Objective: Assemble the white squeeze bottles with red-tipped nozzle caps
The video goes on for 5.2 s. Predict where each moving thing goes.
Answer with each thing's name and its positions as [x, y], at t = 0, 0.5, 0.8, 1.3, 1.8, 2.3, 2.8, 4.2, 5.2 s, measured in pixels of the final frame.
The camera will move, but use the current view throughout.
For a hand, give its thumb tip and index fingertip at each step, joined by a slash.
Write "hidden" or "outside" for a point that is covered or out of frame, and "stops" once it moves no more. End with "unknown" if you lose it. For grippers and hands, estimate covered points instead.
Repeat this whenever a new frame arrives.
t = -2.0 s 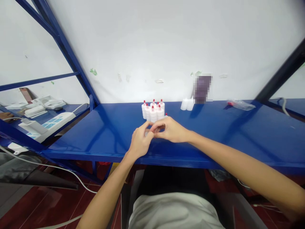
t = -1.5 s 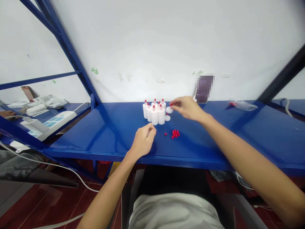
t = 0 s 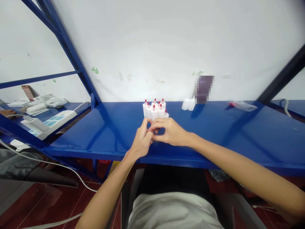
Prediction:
white nozzle cap with red tip: [150, 137] [149, 137] [167, 108] [167, 110] hidden hidden hidden hidden hidden
white nozzle cap with red tip: hidden hidden hidden hidden hidden [153, 133] [157, 130] [167, 108] hidden
left hand: [153, 131]/[154, 127] [151, 125]/[153, 122] [151, 126]/[156, 128] [147, 127]/[150, 132] [151, 125]/[159, 133] [152, 132]/[156, 127] [150, 128]/[152, 125] [155, 128]/[156, 135] [167, 145]/[164, 146]
right hand: [151, 136]/[149, 135] [151, 134]/[152, 134] [168, 107]/[166, 107] [168, 108]/[166, 108] [166, 135]/[167, 136] [154, 137]/[152, 136] [161, 125]/[162, 125] [169, 111]/[164, 109] [180, 132]/[174, 132]

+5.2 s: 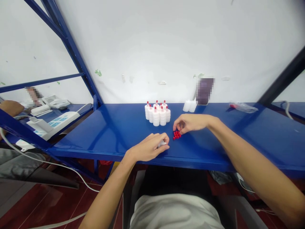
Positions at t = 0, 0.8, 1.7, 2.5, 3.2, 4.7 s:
white squeeze bottle: [193, 106] [193, 106] [193, 106] [193, 106] [193, 106] [163, 130]
white nozzle cap with red tip: [162, 144] [159, 135] [171, 102] [166, 106] hidden hidden
left hand: [169, 146]/[166, 147] [165, 135]/[165, 133] [174, 146]/[171, 136] [186, 155]/[189, 148] [189, 154]/[188, 154] [158, 128]/[160, 125]
right hand: [181, 134]/[175, 133] [163, 137]/[161, 135] [174, 99]/[172, 98] [170, 103]/[166, 104] [202, 91]/[198, 93] [162, 137]/[157, 125]

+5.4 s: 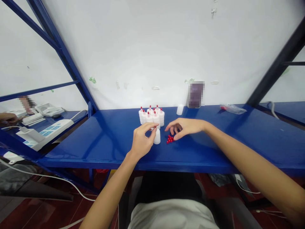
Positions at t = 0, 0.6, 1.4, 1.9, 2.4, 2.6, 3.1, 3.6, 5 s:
white squeeze bottle: [157, 136] [157, 137] [161, 140] [151, 140] [153, 140] [155, 140] hidden hidden hidden
left hand: [156, 128]/[160, 126] [158, 129]/[160, 127] [163, 129]/[166, 136] [152, 130]/[154, 135] [157, 132]/[157, 140] [155, 131]/[158, 142] [156, 135]/[159, 142] [158, 136]/[160, 144] [149, 129]/[155, 138]
right hand: [174, 139]/[166, 133] [170, 144]/[165, 139] [167, 133]/[166, 133] [166, 131]/[166, 131] [165, 130]/[168, 132] [161, 136]/[165, 134] [171, 115]/[172, 116] [168, 118]/[165, 113] [164, 130]/[163, 132]

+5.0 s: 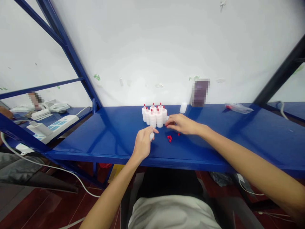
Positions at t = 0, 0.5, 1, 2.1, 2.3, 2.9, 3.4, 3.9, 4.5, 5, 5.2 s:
white nozzle cap with red tip: [152, 136] [156, 133] [156, 133] [176, 115] [176, 115] [176, 115] [176, 115] [176, 115] [176, 115] hidden hidden
white nozzle cap with red tip: hidden hidden hidden hidden hidden [153, 141] [156, 130] [169, 110] hidden hidden hidden
left hand: [151, 126]/[158, 135] [157, 129]/[158, 141] unknown
right hand: [167, 128]/[165, 129] [158, 134]/[155, 136] [158, 133]/[157, 134] [175, 112]/[172, 110] [173, 116]/[172, 114] [155, 136]/[155, 134] [160, 126]/[161, 124] [168, 108]/[168, 108] [174, 113]/[173, 111] [153, 137]/[151, 135] [151, 137]/[149, 134]

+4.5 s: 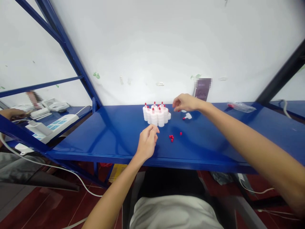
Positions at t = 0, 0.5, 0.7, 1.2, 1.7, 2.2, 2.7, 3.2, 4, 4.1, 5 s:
white nozzle cap with red tip: [188, 116] hidden hidden hidden hidden [183, 114] [179, 108] hidden hidden hidden hidden
white nozzle cap with red tip: hidden [152, 142] [151, 143] [149, 143] [151, 142] [154, 141] [154, 137] [153, 136] [169, 104] [168, 108] hidden
left hand: [156, 127]/[159, 134] [155, 132]/[157, 131] [155, 132]/[156, 131] [152, 133]/[153, 128] [152, 132]/[149, 127] [155, 131]/[158, 140] [155, 126]/[159, 138] [152, 123]/[159, 131] [160, 130]/[164, 136] [158, 130]/[162, 137] [167, 133]/[161, 141]
right hand: [175, 112]/[174, 110] [155, 137]/[153, 134] [152, 137]/[150, 134] [149, 137]/[146, 130] [169, 127]/[170, 127] [186, 114]/[186, 114] [177, 110]/[175, 110] [171, 108]/[168, 107] [171, 100]/[170, 102] [169, 103]/[168, 105] [168, 128]/[168, 128]

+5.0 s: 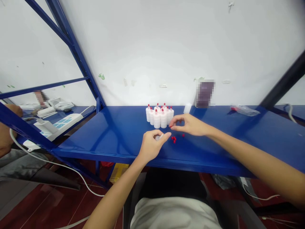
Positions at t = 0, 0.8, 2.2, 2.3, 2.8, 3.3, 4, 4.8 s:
white squeeze bottle: [187, 109] [187, 109] hidden hidden hidden hidden hidden [180, 117]
white nozzle cap with red tip: [159, 137] [158, 143] [177, 102] [175, 102] [172, 107] stops
left hand: [170, 134]/[164, 142] [157, 129]/[161, 148] [162, 129]/[169, 134] [163, 129]/[170, 136] [166, 131]/[172, 138] [166, 131]/[172, 139] [167, 132]/[173, 140] [159, 128]/[154, 139]
right hand: [171, 129]/[171, 129] [165, 139]/[160, 144] [175, 103]/[174, 100] [174, 104]/[172, 102] [173, 108]/[171, 107] [172, 108]/[169, 102] [173, 109]/[168, 102] [179, 115]/[180, 107]

